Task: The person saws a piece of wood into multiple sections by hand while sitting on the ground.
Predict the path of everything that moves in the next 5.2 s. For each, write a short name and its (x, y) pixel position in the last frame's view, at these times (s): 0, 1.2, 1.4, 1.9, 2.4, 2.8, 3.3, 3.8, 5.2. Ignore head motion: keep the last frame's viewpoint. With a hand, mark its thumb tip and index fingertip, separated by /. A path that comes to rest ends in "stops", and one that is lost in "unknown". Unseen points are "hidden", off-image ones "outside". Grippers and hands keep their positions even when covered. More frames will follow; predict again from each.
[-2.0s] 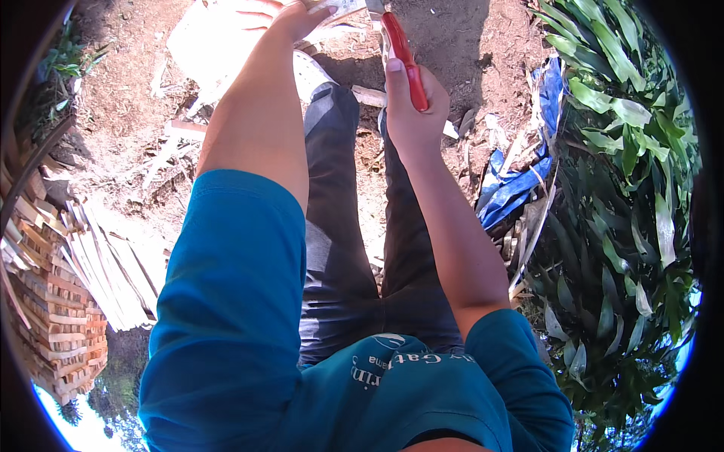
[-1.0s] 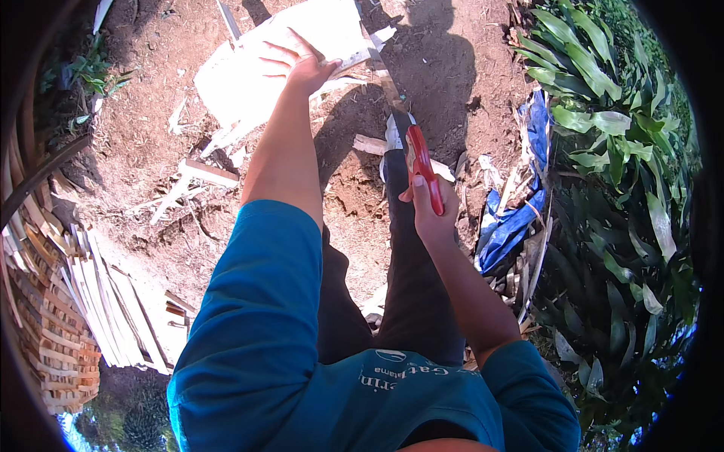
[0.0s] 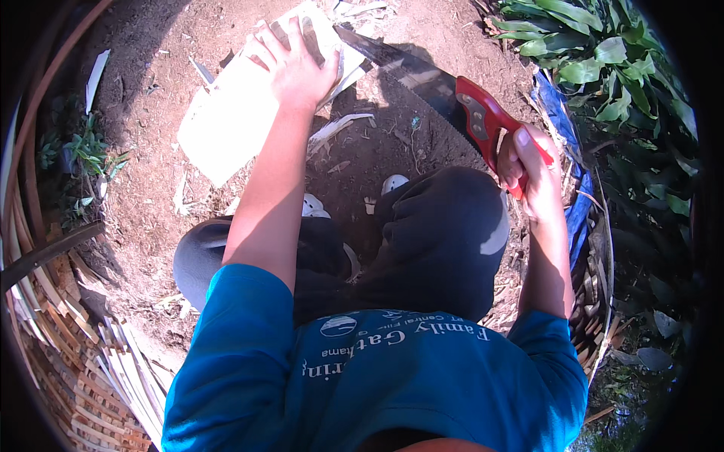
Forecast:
red-handled hand saw: (452, 102) (475, 103) (512, 93) (513, 101) (439, 99) (430, 97) (436, 99) (427, 87) (426, 71)
wide pale wooden board: (251, 99) (284, 77) (286, 66) (304, 67) (328, 56) (322, 61) (325, 59) (312, 68) (323, 53)
left hand: (334, 48)/(280, 20) (296, 23)/(263, 35) (286, 15)/(265, 19) (330, 30)/(312, 30) (347, 4)/outside (341, 8)/outside (335, 8)/(327, 6) (328, 14)/(326, 9) (338, 8)/(328, 5)
right hand: (518, 126)/(512, 157) (516, 153)/(507, 177) (554, 149)/(538, 172) (575, 161)/(552, 181) (453, 142)/(437, 165) (441, 154)/(434, 175) (461, 161)/(444, 182) (460, 125)/(451, 162) (421, 101)/(419, 130)

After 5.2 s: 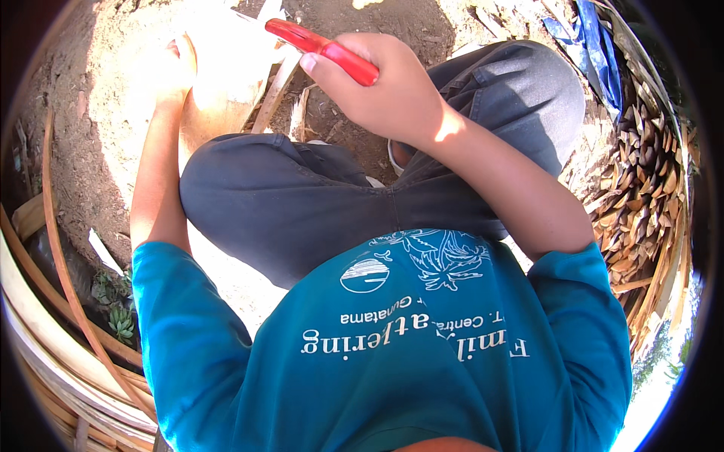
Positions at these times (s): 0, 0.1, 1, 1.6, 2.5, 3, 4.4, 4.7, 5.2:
red-handled hand saw: (283, 29) (292, 34) (298, 74) (281, 48) (334, 86) (299, 59) (327, 44) (332, 60) (219, 34)
wide pale wooden board: (221, 73) (228, 75) (231, 85) (233, 85) (232, 90) (229, 92) (229, 88) (232, 87) (233, 71)
left hand: (187, 36)/(181, 39) (194, 32)/(190, 36) (193, 26)/(188, 19) (189, 27)/(185, 18) (187, 25)/(182, 16) (188, 25)/(184, 20) (182, 27)/(179, 25) (183, 28)/(177, 25) (188, 23)/(179, 16)
right hand: (309, 65)/(343, 88) (325, 76)/(354, 99) (342, 129)/(360, 134) (308, 69)/(332, 96) (379, 143)/(387, 148) (337, 90)/(355, 116) (370, 76)/(391, 101) (387, 100)/(400, 117) outside/(228, 9)

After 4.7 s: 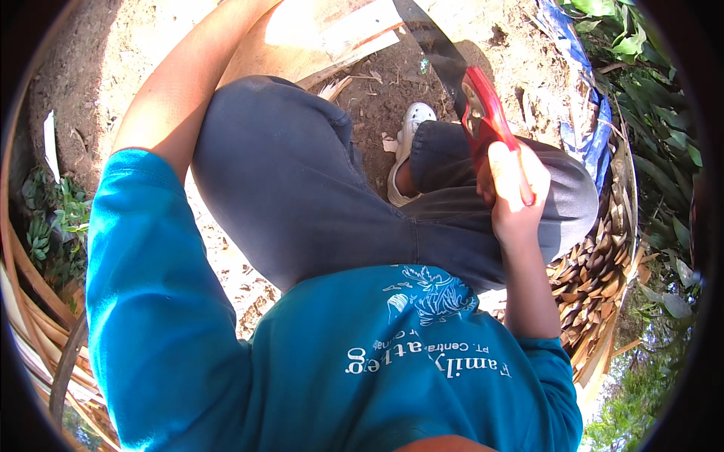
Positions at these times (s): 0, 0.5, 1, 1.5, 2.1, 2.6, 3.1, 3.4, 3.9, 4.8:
red-handled hand saw: (465, 81) (510, 12) (478, 39) (562, 43) (497, 68) (537, 27) outside outside outside outside
wide pale wooden board: (294, 34) (309, 20) (299, 31) (312, 25) (307, 22) outside outside outside outside outside
left hand: outside outside outside outside outside outside (268, 22)/outside (268, 11)/outside (276, 9)/outside (280, 10)/outside
right hand: (497, 147)/(486, 162) outside/(536, 12) (536, 74)/(519, 80) unknown

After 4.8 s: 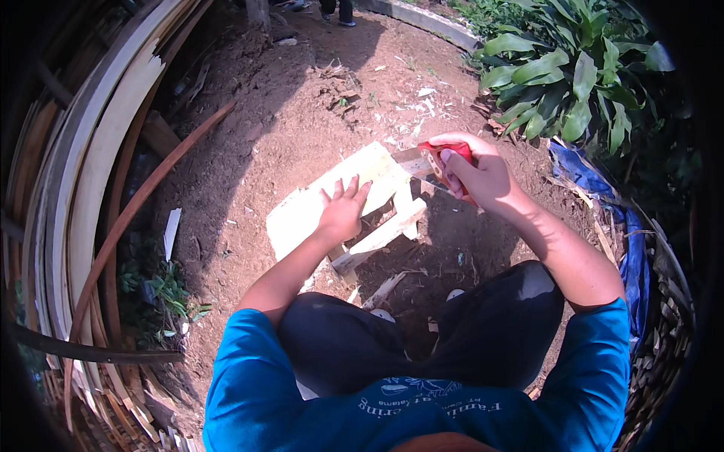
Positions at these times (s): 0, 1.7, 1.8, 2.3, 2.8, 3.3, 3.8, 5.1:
red-handled hand saw: (430, 160) (403, 148) (451, 143) (453, 175) (450, 191) (462, 205) (443, 185) (433, 205)
wide pale wooden board: (334, 201) (331, 206) (330, 196) (330, 175) (333, 182) (325, 185) (320, 186) (320, 191)
left hand: (354, 219)/(366, 183) (361, 216)/(372, 183) (356, 201)/(369, 169) (351, 185)/(367, 163) (348, 193)/(368, 167) (350, 192)/(371, 164) (345, 197)/(368, 172) (352, 199)/(366, 184)
right hand: (446, 153)/(434, 144) (405, 86)/(421, 103) (442, 98)/(455, 119) (475, 182)/(473, 166) (469, 201)/(468, 186) (482, 221)/(481, 202) (458, 194)/(459, 179) (454, 219)/(453, 203)

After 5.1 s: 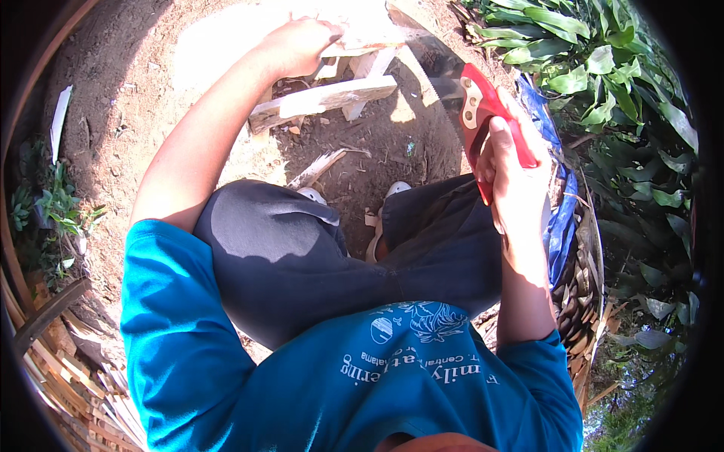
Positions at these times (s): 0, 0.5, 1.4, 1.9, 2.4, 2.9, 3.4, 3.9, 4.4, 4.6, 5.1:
red-handled hand saw: (464, 88) (462, 76) (453, 55) (469, 77) (473, 88) (472, 81) (462, 60) (446, 51) (479, 81) (455, 89) (437, 81)
wide pale wooden board: (266, 32) (249, 34) (244, 33) (230, 36) (233, 36) (228, 35) (228, 32) (267, 16) (281, 27) (287, 30) (287, 24)
left hand: (311, 48)/(335, 34) (325, 46)/(339, 33) (321, 44)/(331, 34) (312, 41)/(323, 31) (317, 41)/(325, 30) (327, 41)/(335, 24) (327, 42)/(325, 24) (326, 38)/(341, 28) (346, 46)/(344, 23) (354, 49)/(354, 23) (376, 34)/(388, 5)
right hand: (495, 120)/(489, 98) (497, 103)/(498, 81) (474, 65)/(473, 50) (495, 90)/(493, 74) (504, 114)/(501, 95) (501, 99)/(499, 80) (491, 70)/(490, 53) (459, 49)/(452, 47) (535, 124)/(497, 98) (503, 123)/(477, 99) (470, 117)/(453, 90)

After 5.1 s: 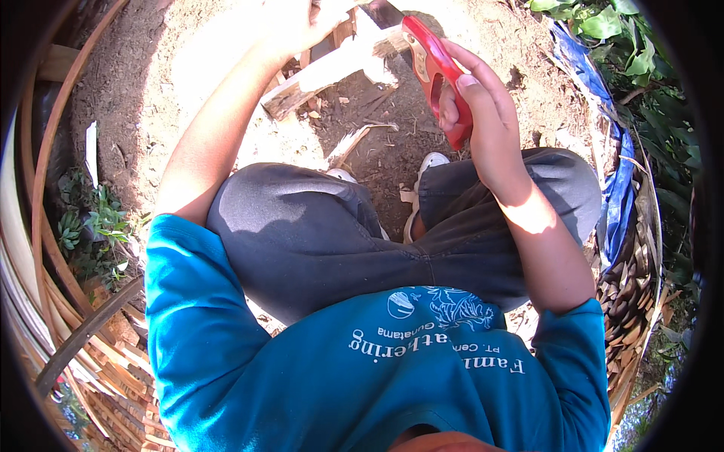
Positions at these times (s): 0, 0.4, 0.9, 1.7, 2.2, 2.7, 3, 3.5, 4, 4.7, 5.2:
red-handled hand saw: (413, 40) (417, 26) (394, 30) (423, 27) (432, 53) (422, 52) (425, 50) (448, 81) (435, 63) (433, 66) (420, 52)
wide pale wooden board: (247, 28) (244, 26) (256, 19) (261, 18) (261, 19) (259, 21) (253, 17) (234, 40) (232, 47) stops
left hand: (345, 7)/outside (331, 12)/outside (281, 28)/outside (297, 38)/(324, 7) (319, 54)/(328, 7) (345, 30)/(324, 5) (346, 21)/(320, 0) (336, 15)/outside (342, 14)/outside (347, 19)/outside (345, 19)/outside
right hand: (461, 74)/(439, 46) (444, 63)/(443, 32) (418, 93)/(415, 35) (448, 89)/(450, 38) (452, 117)/(460, 68) (441, 121)/(448, 71) (439, 122)/(449, 70) (468, 148)/(473, 94) (455, 125)/(459, 75) (455, 121)/(458, 73) (440, 104)/(445, 60)

